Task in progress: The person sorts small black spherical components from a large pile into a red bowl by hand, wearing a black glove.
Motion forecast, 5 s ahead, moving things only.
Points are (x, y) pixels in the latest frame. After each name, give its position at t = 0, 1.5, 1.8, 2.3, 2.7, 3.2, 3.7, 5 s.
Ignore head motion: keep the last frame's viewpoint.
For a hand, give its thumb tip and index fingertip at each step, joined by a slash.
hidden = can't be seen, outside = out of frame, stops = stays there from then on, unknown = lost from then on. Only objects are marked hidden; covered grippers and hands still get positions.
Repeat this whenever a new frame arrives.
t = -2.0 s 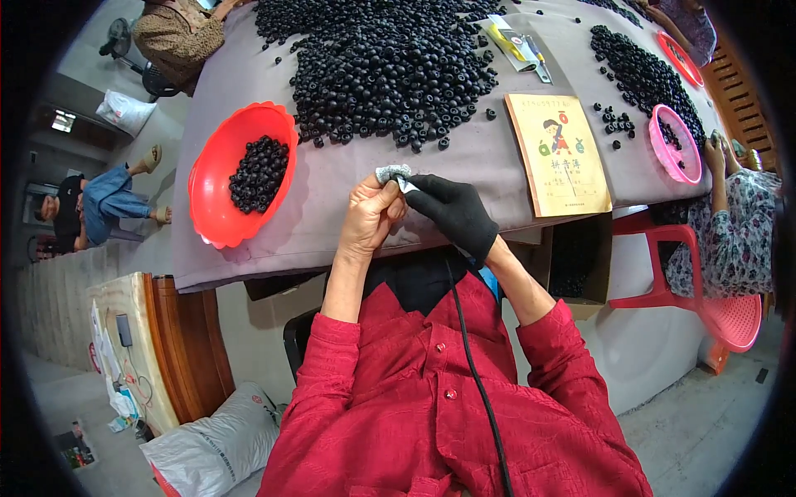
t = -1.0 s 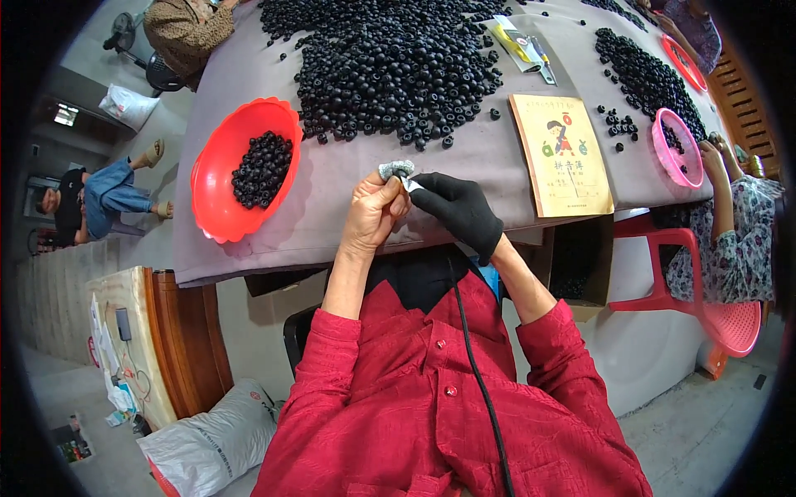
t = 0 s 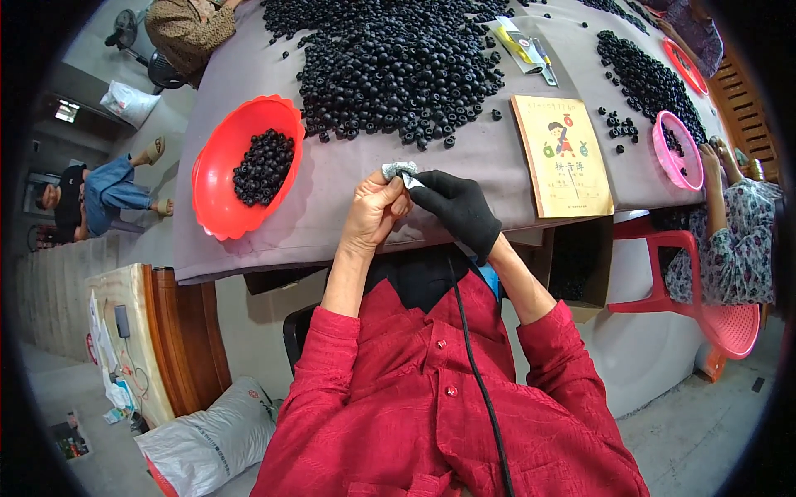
small metal trimming blade: (412, 181) (430, 168) (439, 161) (428, 175) (416, 182) (413, 185) stops
left hand: (398, 176)/(407, 175) (409, 145)/(395, 149) (434, 147)/(417, 143) (399, 169)/(405, 163) (396, 176)/(402, 167) (397, 177)/(404, 169) (398, 179)/(404, 172) (397, 180)/(406, 176)
right hand: (419, 191)/(413, 180) (434, 174)/(429, 170) (435, 178)/(433, 165) (427, 183)/(423, 171) (419, 193)/(414, 178) stops

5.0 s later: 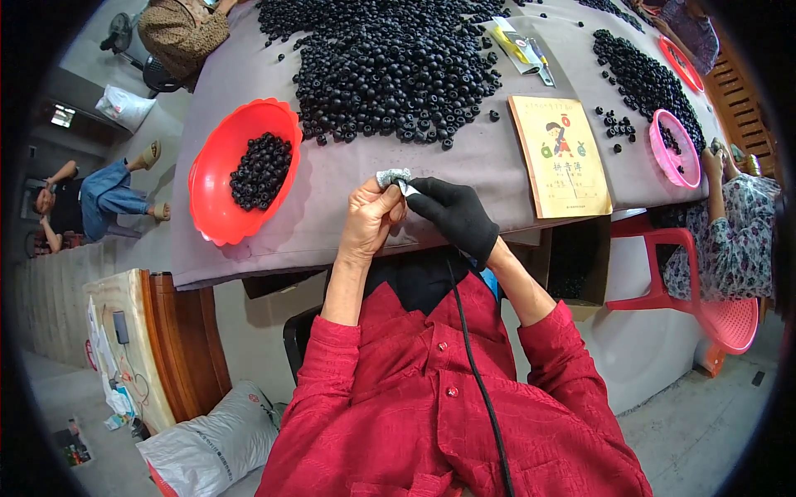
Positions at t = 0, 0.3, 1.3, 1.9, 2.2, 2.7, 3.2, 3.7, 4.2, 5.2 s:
small metal trimming blade: (408, 189) (409, 188) (415, 183) (420, 178) (456, 153) (457, 153) (448, 157) (432, 172) (426, 175) (423, 178)
black round bead: hidden hidden (446, 144) (446, 144) (446, 144) (431, 151) (415, 160) hidden hidden hidden
left hand: (396, 183)/(405, 179) (398, 184)/(407, 179) (396, 189)/(403, 181) (307, 146)/(298, 143) (431, 151)/(427, 143) (447, 145)/(442, 139) (410, 157)/(417, 152) (414, 181)/(419, 185) (409, 193)/(414, 186) (406, 195)/(411, 187)
right hand: (415, 198)/(408, 185) (415, 196)/(408, 184) (421, 192)/(413, 181) (425, 186)/(419, 178) (452, 169)/(444, 161) (453, 174)/(450, 157) (446, 168)/(440, 162) (424, 185)/(428, 169) (424, 187)/(423, 170) (419, 189)/(417, 175)

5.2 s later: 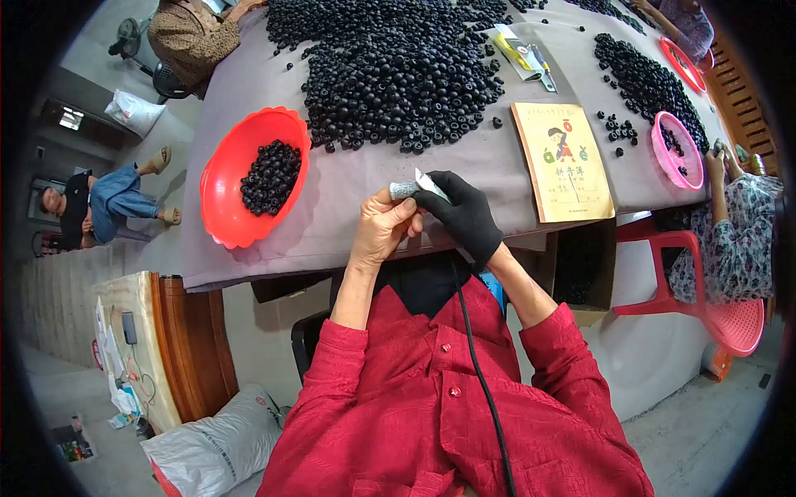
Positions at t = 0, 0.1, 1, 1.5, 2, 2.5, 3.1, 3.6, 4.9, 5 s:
small metal trimming blade: (428, 184) (427, 184) (415, 199) stops
left hand: (411, 201)/(417, 193) (413, 201)/(418, 194) (397, 190)/(404, 183) stops
right hand: (424, 195)/(422, 181) (424, 194)/(423, 179) (417, 210)/(413, 189) (417, 210)/(413, 191) (418, 209)/(412, 192) (419, 207)/(411, 193) (417, 205)/(411, 194) (415, 205)/(411, 195) (417, 206)/(414, 200) (417, 206)/(415, 201)

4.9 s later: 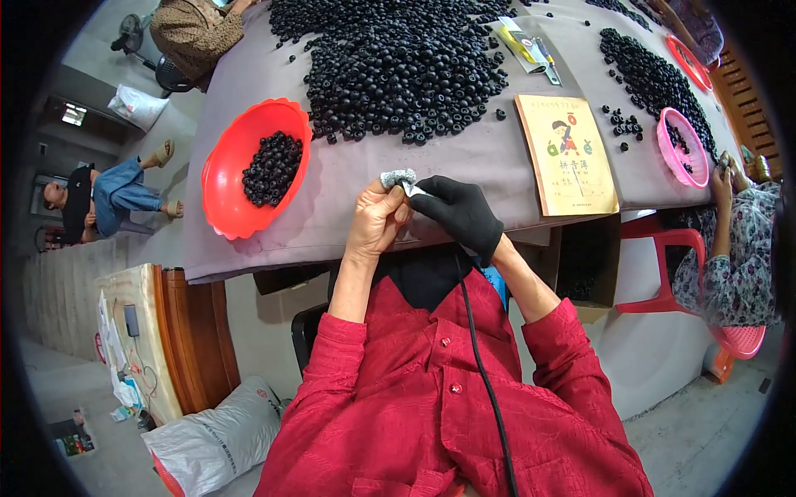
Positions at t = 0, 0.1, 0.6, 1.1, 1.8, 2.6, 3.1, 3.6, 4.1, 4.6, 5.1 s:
small metal trimming blade: (414, 190) (415, 190) (423, 180) (431, 175) (428, 176) (421, 180) (418, 191) (416, 189) stops
left hand: (398, 186)/(408, 176) (398, 186)/(408, 176) (398, 184)/(407, 174) (395, 188)/(400, 177) (403, 149)/(401, 136) (411, 178)/(414, 171) (399, 179)/(405, 169) (401, 181)/(408, 173) stops
right hand: (418, 198)/(416, 192) (419, 198)/(417, 192) (426, 188)/(422, 186) (431, 187)/(430, 181) (431, 186)/(429, 179) (424, 192)/(419, 180) (421, 203)/(415, 186) (420, 200)/(415, 183) stops

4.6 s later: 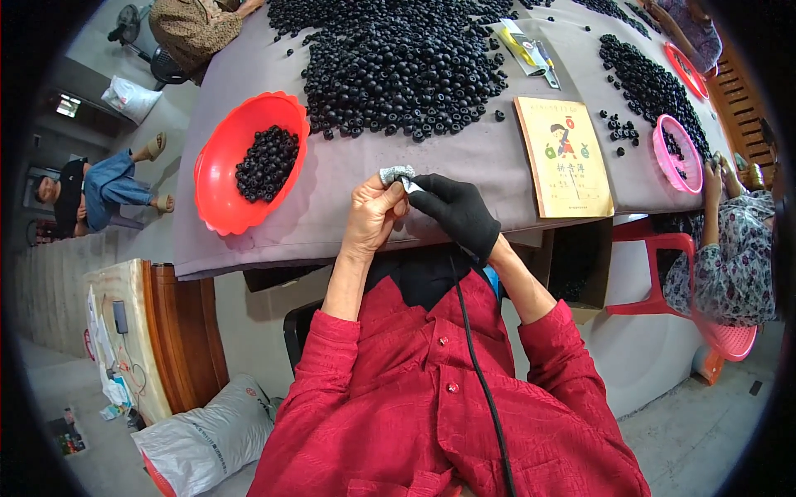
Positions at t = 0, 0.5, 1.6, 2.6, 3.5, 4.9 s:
small metal trimming blade: (410, 186) (410, 185) (411, 187) (411, 188) (412, 185) (432, 168)
left hand: (399, 181)/(408, 174) (401, 182)/(409, 175) (397, 183)/(407, 174) (396, 183)/(407, 173) (400, 185)/(409, 179) (420, 142)/(415, 134)
right hand: (419, 195)/(410, 185) (416, 195)/(411, 185) (418, 197)/(413, 189) (419, 198)/(413, 192) (420, 192)/(414, 188) (436, 176)/(429, 175)

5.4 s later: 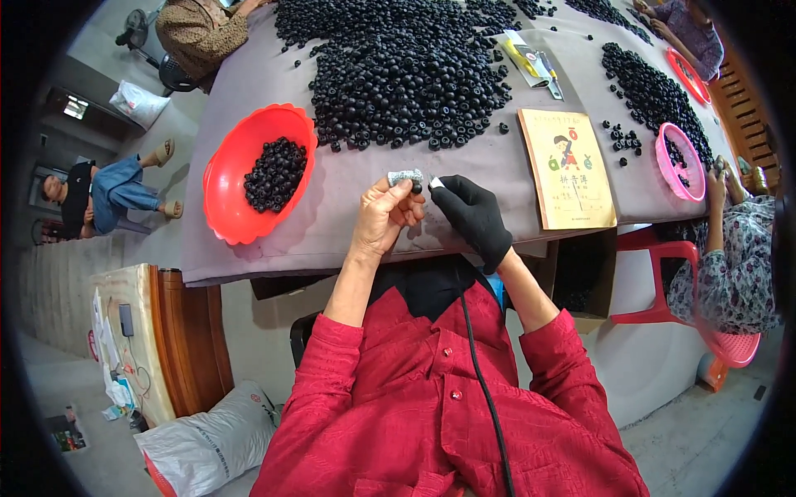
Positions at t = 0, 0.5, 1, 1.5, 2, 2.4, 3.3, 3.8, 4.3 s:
small metal trimming blade: (437, 183) (435, 185) (424, 196) (418, 199) stops
left hand: (407, 182)/(415, 181) (412, 193)/(417, 184) (405, 192)/(411, 186) stops
right hand: (438, 192)/(433, 190) (436, 195)/(429, 191) (427, 210)/(421, 199) (422, 211)/(418, 194) (421, 211)/(417, 195) (422, 215)/(412, 199) stops

